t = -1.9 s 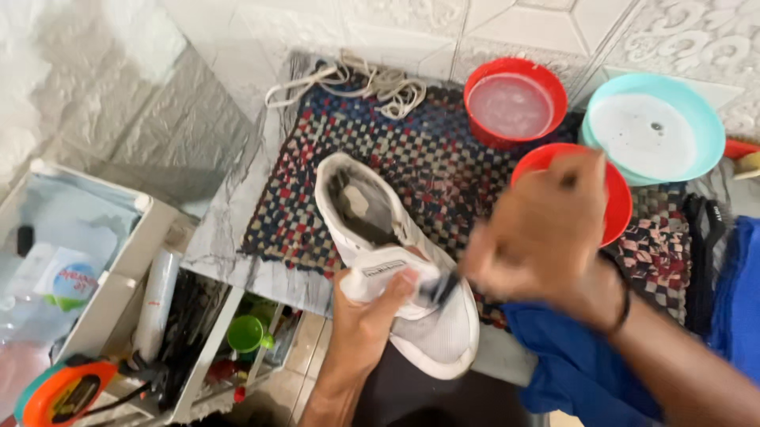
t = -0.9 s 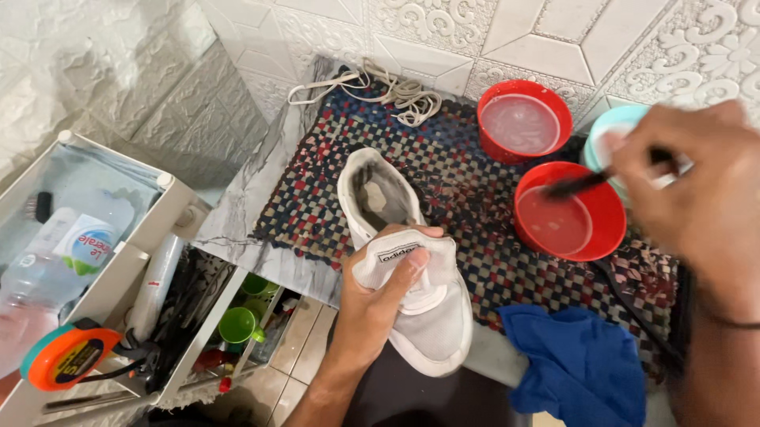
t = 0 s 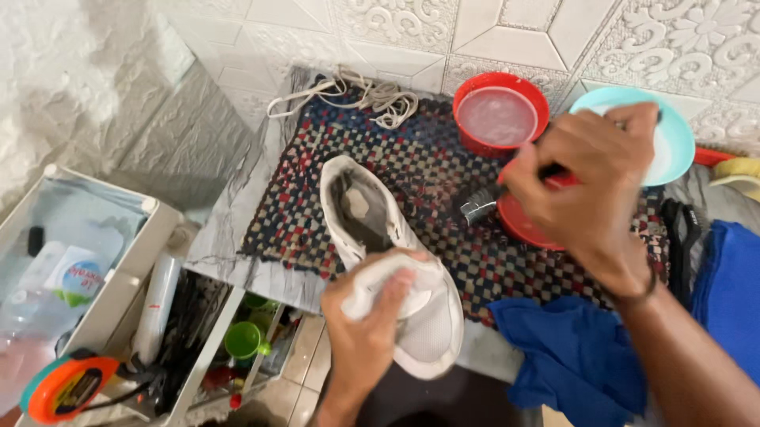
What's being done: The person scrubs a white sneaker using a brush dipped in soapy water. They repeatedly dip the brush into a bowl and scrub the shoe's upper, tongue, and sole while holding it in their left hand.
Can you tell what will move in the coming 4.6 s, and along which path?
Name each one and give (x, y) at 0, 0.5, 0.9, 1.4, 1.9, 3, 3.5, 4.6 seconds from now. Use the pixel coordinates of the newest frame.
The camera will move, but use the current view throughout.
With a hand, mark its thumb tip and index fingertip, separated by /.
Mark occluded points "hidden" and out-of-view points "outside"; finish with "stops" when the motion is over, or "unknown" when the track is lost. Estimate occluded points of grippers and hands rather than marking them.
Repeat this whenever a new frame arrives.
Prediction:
white sneaker: (392, 263) (392, 264) (390, 255) (391, 259) (394, 261) (402, 266) (418, 266) (409, 267)
small black scrubbing brush: (505, 193) (482, 196) (481, 268) (502, 226) (513, 178) (593, 102) (663, 148) (524, 121)
left hand: (410, 274)/(425, 265) (423, 280)/(430, 274) (431, 281)/(438, 271) (437, 286)/(444, 270) (438, 283)/(451, 265) (452, 279)/(458, 263) (434, 285)/(421, 270) (426, 280)/(428, 258)
right hand: (522, 164)/(528, 206) (502, 176)/(534, 219) (507, 184)/(542, 223) (518, 176)/(545, 219) (526, 159)/(536, 192) (602, 81)/(621, 120) (684, 155)/(670, 154) (543, 129)/(542, 115)

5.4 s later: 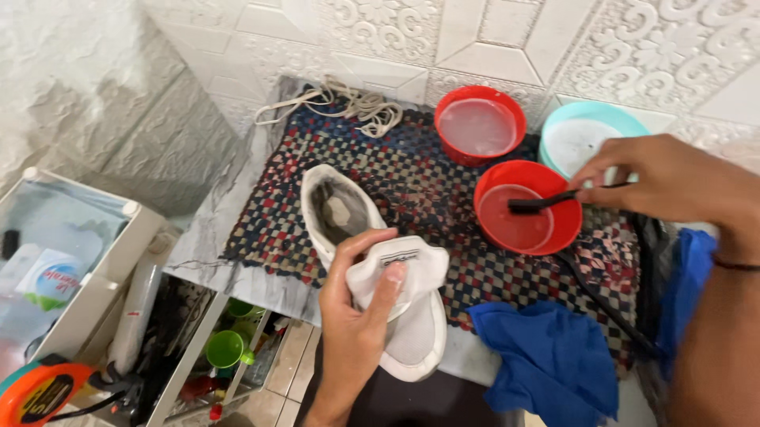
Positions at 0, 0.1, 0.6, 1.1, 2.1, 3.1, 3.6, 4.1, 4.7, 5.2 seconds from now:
white sneaker: (378, 270) (380, 270) (374, 270) (356, 272) (348, 272) (347, 271) (344, 269) (361, 273) (370, 277) (369, 279)
small black scrubbing brush: (563, 197) (548, 197) (571, 194) (563, 141) (413, 253) (414, 284) (370, 322) (586, 100) (536, 143) (415, 250)
left hand: (396, 271)/(395, 244) (397, 273)/(395, 245) (388, 274)/(392, 256) (377, 275)/(375, 257) (376, 317)/(388, 250) (390, 298)/(405, 255) (384, 306)/(404, 258) (382, 317)/(364, 257) (364, 273)/(398, 261) (333, 236)/(390, 224)
right hand: (588, 204)/(574, 195) (576, 204)/(560, 201) (594, 204)/(581, 197) (602, 140)/(573, 143) (428, 227)/(462, 256) (512, 205)/(485, 231) (404, 254)/(439, 293) (621, 74)/(618, 126) (565, 153)/(547, 146) (420, 259)/(402, 246)

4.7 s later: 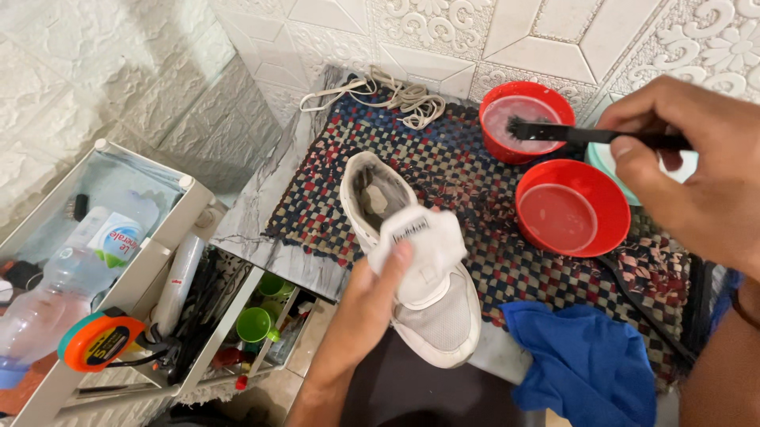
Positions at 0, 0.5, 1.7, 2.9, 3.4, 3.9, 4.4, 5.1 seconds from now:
white sneaker: (412, 259) (409, 261) (421, 247) (444, 239) (424, 246) (434, 246) (454, 245) (439, 243)
small black scrubbing brush: (594, 135) (461, 234) (576, 130) (719, 128) (571, 114) (709, 124) (722, 136) (579, 107)
left hand: (409, 253)/(439, 246) (378, 217)/(432, 210) (364, 234)/(404, 191) (428, 246)/(418, 190) (398, 264)/(422, 233) (404, 261)/(419, 223) (422, 243)/(415, 191) (404, 243)/(431, 201)
right hand: (625, 146)/(606, 138) (466, 243)/(448, 229) (586, 150)/(580, 159) (735, 142)/(739, 137) (577, 136)/(575, 127) (738, 145)/(734, 139) (757, 151)/(746, 145) (582, 128)/(588, 120)

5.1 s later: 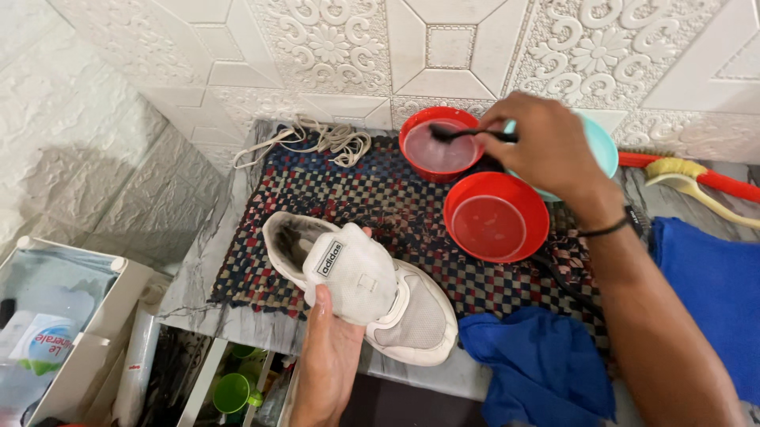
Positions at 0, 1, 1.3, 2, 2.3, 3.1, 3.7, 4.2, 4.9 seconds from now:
white sneaker: (360, 287) (369, 285) (365, 284) (349, 284) (344, 290) (337, 284) (350, 282) (349, 289) (334, 288)
small black scrubbing brush: (473, 132) (599, 139) (576, 155) (546, 197) (524, 171) (364, 274) (415, 197) (488, 153) (392, 297)
left hand: (320, 297)/(349, 246) (323, 292)/(331, 238) (319, 294)/(345, 244) (309, 289)/(349, 240) (316, 267)/(346, 218) (320, 268)/(346, 223) (317, 255)/(364, 217) (314, 261)/(364, 221) (298, 285)/(347, 234)
right hand: (480, 149)/(484, 141) (624, 146)/(631, 143) (595, 167)/(598, 160) (560, 204)/(552, 190) (538, 182)/(520, 169) (380, 220)/(388, 247) (419, 173)/(435, 212) (511, 164)/(484, 153) (418, 297)/(376, 275)

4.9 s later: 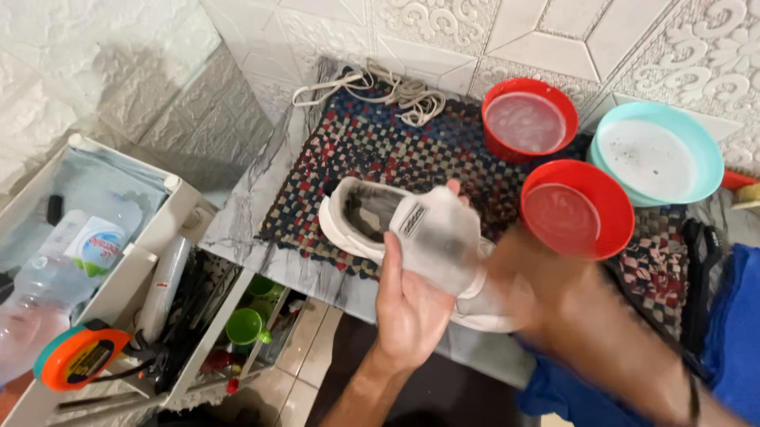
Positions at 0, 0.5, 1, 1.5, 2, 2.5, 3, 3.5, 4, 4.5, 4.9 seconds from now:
white sneaker: (425, 249) (428, 251) (441, 264) (438, 264) (439, 265) (442, 263) (453, 262) (446, 257) (458, 258) (452, 262) (449, 264)
small black scrubbing brush: (481, 270) (460, 285) (491, 241) (491, 240) (532, 256) (492, 259) (704, 113) (718, 130) (685, 160) (674, 112) (597, 121)
left hand: (392, 238)/(445, 195) (389, 246)/(438, 203) (399, 252)/(455, 210) (396, 259)/(432, 208) (438, 272)/(434, 209) (464, 276)/(472, 224) (455, 263)/(445, 207) (440, 279)/(431, 264) (437, 268)/(436, 229) (454, 275)/(440, 228) (451, 277)/(441, 229)
right hand: (505, 276)/(471, 244) (489, 300)/(469, 269) (505, 298)/(493, 297) (503, 286)/(485, 249) (539, 277)/(528, 247) (517, 310)/(498, 296) (726, 137)/(714, 113) (741, 149)/(741, 134) (720, 174)/(702, 168) (692, 137)/(689, 122) (597, 136)/(598, 129)

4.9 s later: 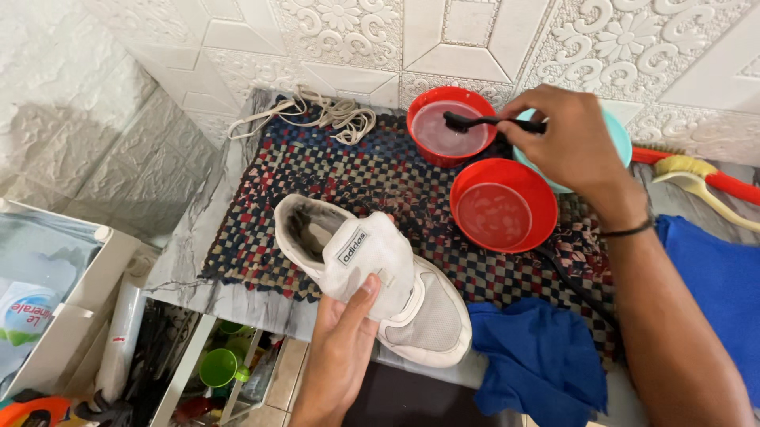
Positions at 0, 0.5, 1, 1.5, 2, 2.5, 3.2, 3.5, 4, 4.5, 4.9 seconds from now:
white sneaker: (373, 278) (373, 279) (369, 279) (360, 278) (358, 278) (368, 274) (391, 270) (387, 271) (382, 272) (370, 268) (374, 274)
small black scrubbing brush: (496, 121) (533, 142) (530, 196) (526, 181) (426, 220) (403, 236) (592, 143) (623, 126) (499, 116) (497, 117) (518, 182)
left hand: (372, 291)/(365, 244) (362, 287)/(360, 244) (326, 271)/(368, 227) (321, 251)/(374, 220) (326, 247)/(382, 220) (329, 245)/(383, 220) (341, 244)/(392, 212) (341, 243)/(390, 214) (337, 245)/(389, 216) (329, 243)/(379, 211) (384, 291)/(386, 249)
right hand: (500, 135)/(500, 128) (550, 151)/(548, 148) (552, 205)/(535, 198) (534, 201)/(513, 191) (445, 251)/(410, 238) (433, 251)/(401, 234) (600, 156)/(587, 156) (647, 138)/(643, 134) (509, 134)/(505, 121) (511, 127)/(509, 119) (536, 192)/(523, 181)

